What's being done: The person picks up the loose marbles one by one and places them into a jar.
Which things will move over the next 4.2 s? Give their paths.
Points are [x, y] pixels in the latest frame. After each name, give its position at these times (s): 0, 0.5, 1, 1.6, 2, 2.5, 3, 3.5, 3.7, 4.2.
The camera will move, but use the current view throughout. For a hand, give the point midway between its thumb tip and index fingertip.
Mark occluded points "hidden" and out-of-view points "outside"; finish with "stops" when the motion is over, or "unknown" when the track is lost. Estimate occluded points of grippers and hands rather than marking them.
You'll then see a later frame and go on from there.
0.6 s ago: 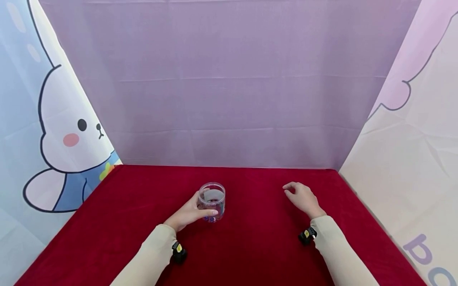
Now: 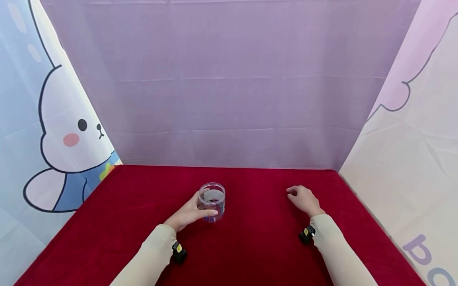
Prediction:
small dark glass marble: [288, 195] [288, 196] [288, 197] [285, 193] [281, 190] [277, 187] [268, 188] [253, 188] [246, 189] [232, 190]
right hand: [287, 194] [286, 198] [287, 199] [283, 195] [280, 192] [276, 190] [266, 189] [251, 191] [245, 192] [230, 192]

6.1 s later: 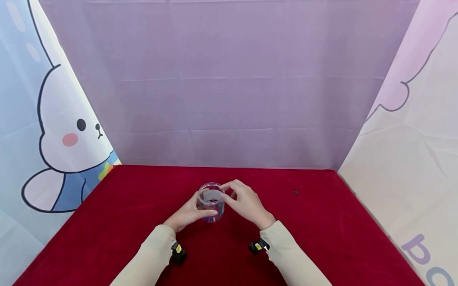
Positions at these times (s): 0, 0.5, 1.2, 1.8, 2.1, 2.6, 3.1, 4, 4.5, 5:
right hand: [219, 193] [230, 193] [246, 193] [261, 193] [270, 191] [285, 189] [292, 190] [293, 195] stops

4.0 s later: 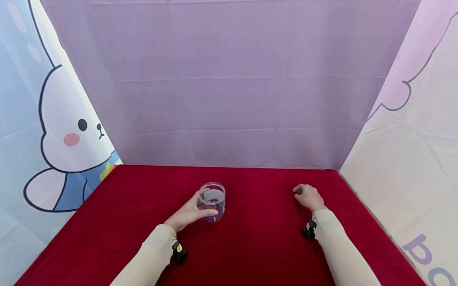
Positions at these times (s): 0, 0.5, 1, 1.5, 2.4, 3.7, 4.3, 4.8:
small dark glass marble: [295, 193] [295, 193] [294, 193] [290, 190] [280, 186] [243, 184] [225, 187] [218, 189]
right hand: [294, 195] [294, 195] [294, 194] [289, 191] [279, 187] [242, 186] [223, 189] [216, 191]

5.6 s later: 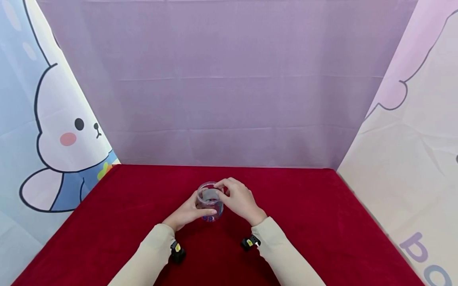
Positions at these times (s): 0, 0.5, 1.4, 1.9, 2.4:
right hand: [214, 191] [219, 190] [238, 192] [245, 197] [255, 200]

